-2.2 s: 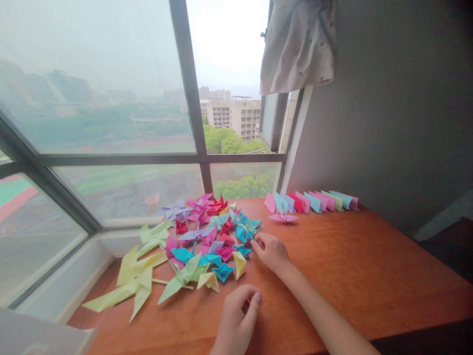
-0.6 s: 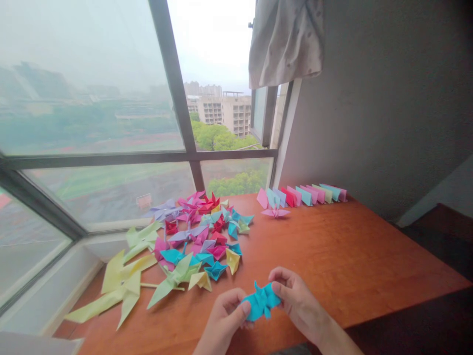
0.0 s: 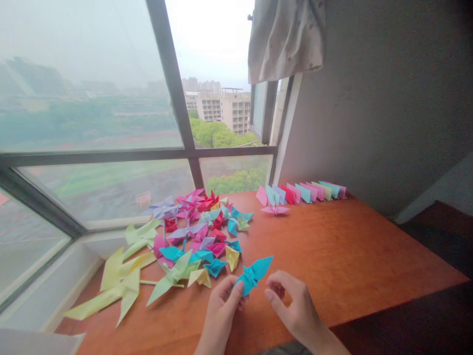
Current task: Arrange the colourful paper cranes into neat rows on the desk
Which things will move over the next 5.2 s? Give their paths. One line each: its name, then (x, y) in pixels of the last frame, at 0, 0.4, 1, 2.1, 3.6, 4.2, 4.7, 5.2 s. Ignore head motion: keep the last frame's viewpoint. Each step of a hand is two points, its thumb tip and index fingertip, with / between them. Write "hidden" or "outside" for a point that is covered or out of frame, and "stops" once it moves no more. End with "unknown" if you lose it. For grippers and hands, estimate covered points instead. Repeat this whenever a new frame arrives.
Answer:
blue paper crane: (251, 275) (261, 273) (293, 214) (292, 207) stops
left hand: (245, 281)/(246, 297) (255, 293)/(256, 306) (256, 292)/(257, 311) (257, 293)/(257, 309) (257, 294)/(258, 309) (257, 294)/(258, 309) (253, 294)/(255, 301) (161, 286)/(162, 279)
right hand: (267, 290)/(268, 293) (268, 280)/(271, 289) (299, 218)/(301, 222) (291, 211)/(295, 215) (294, 212)/(295, 215) (293, 213)/(295, 217) (277, 236)/(278, 242) (276, 238)/(276, 244)

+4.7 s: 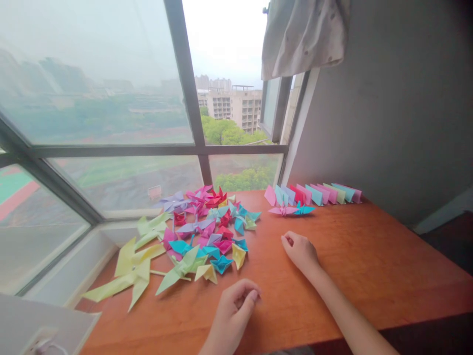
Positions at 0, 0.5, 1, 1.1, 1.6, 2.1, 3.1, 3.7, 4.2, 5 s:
pale green paper crane: (180, 270) (180, 270) (181, 268) (177, 266) (249, 296) (270, 297) (268, 301) (265, 296) (317, 236) (324, 208)
left hand: (259, 293)/(261, 301) (171, 277)/(171, 270) (172, 275)/(170, 267) (170, 275)/(168, 270) (237, 304)/(235, 300) (265, 304)/(263, 312) (263, 309)/(260, 316) (263, 306)/(257, 316) (265, 306)/(260, 323) (266, 306)/(262, 323)
right hand: (285, 237)/(286, 243) (284, 239)/(284, 245) (284, 238)/(284, 244) (284, 238)/(284, 244) (272, 278)/(263, 264) (279, 297)/(277, 289) (302, 284)/(299, 282) (273, 312)/(268, 310) (325, 243)/(324, 246) (326, 212)/(326, 216)

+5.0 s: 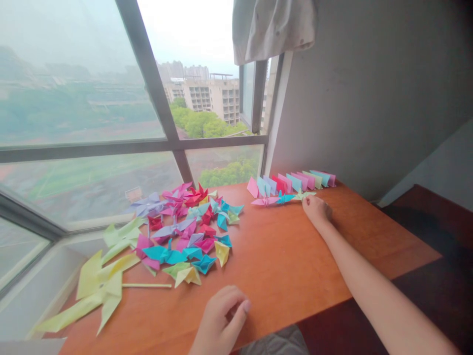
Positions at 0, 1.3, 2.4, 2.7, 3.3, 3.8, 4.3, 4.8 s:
blue paper crane: (169, 255) (169, 255) (173, 256) (230, 271) (263, 303) (264, 304) (247, 274) (270, 254)
left hand: (249, 302)/(247, 319) (245, 298)/(246, 312) (156, 265)/(156, 261) (218, 289)/(223, 285) (253, 301)/(253, 300) (256, 309)/(253, 323) (243, 284)/(241, 295) (250, 295)/(247, 310)
right hand: (305, 200)/(305, 203) (291, 215)/(291, 217) (276, 235)/(274, 237) (251, 277)/(243, 272) (270, 300)/(266, 296) (280, 289)/(275, 282) (275, 270)/(272, 268) (279, 258)/(279, 265)

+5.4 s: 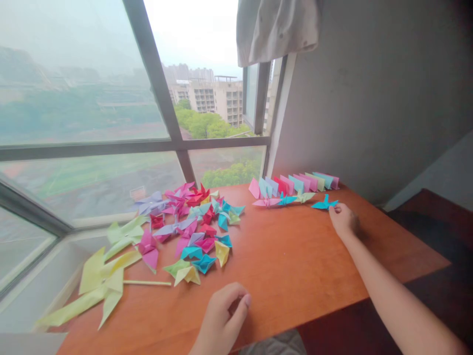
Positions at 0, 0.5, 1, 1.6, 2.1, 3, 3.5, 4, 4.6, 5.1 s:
blue paper crane: (324, 205) (318, 196) stops
magenta paper crane: (148, 248) (148, 248) (148, 248) (148, 248) (148, 248) (148, 248) (148, 251) (202, 273) (252, 282) (255, 290)
left hand: (250, 296)/(246, 316) (250, 297)/(248, 313) (250, 297)/(248, 314) (250, 298)/(248, 313) (251, 298)/(248, 314) (163, 259)/(166, 256) (141, 249)/(140, 239) (191, 270)/(197, 266) (244, 293)/(245, 281) (250, 292)/(247, 303)
right hand: (331, 208)/(332, 209) (321, 200)/(322, 201) (321, 201)/(321, 200) (321, 200)/(320, 200) (321, 200)/(321, 200) (274, 239)/(274, 242) (276, 237)/(275, 240) (264, 247)/(262, 252) (263, 269)/(268, 273) (264, 281)/(265, 275)

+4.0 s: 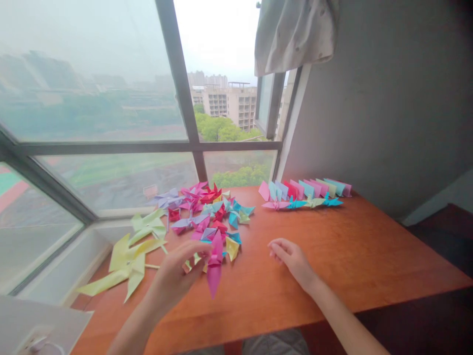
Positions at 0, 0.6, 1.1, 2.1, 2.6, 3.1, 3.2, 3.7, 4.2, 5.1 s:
magenta paper crane: (215, 261) (260, 275) (263, 282) (287, 255) (356, 209) (347, 199) stops
left hand: (205, 257)/(211, 254) (253, 284)/(254, 274) (258, 283)/(255, 294) (274, 273)/(270, 286) (264, 286)/(268, 291) (259, 286)/(267, 290) (259, 286)/(267, 290) (259, 286)/(267, 290) (260, 287)/(268, 290) (196, 267)/(196, 261)
right hand: (273, 245)/(270, 250) (271, 265)/(275, 269) (272, 275)/(272, 271) (294, 261)/(292, 265) (361, 216)/(361, 217) (351, 203)/(351, 205) (349, 202)/(350, 205) (349, 203)/(349, 204) (351, 207)/(349, 209) (278, 244)/(276, 249)

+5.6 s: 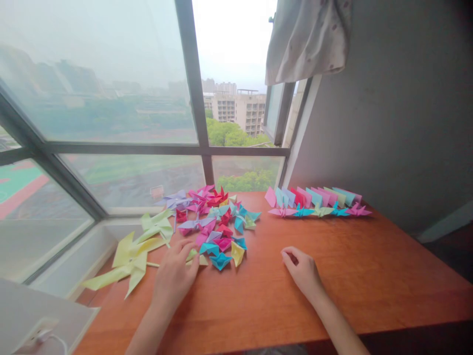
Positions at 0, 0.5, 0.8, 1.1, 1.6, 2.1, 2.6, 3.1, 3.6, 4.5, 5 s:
magenta paper crane: (204, 235) (203, 235) (207, 228) (238, 240) (263, 283) (253, 275) (256, 275) (293, 227) (291, 220) stops
left hand: (198, 254)/(199, 248) (203, 241)/(203, 239) (201, 239)/(202, 234) (225, 256)/(228, 250) (255, 287)/(256, 282) (246, 278)/(245, 273) (248, 284)/(249, 275) (253, 290)/(256, 284) stops
right hand: (283, 253)/(281, 258) (284, 253)/(281, 257) (284, 253)/(281, 258) (286, 248)/(283, 254) (267, 273)/(268, 272) (283, 261)/(282, 266) (264, 283)/(263, 291) (301, 232)/(302, 236) (298, 223)/(301, 228) stops

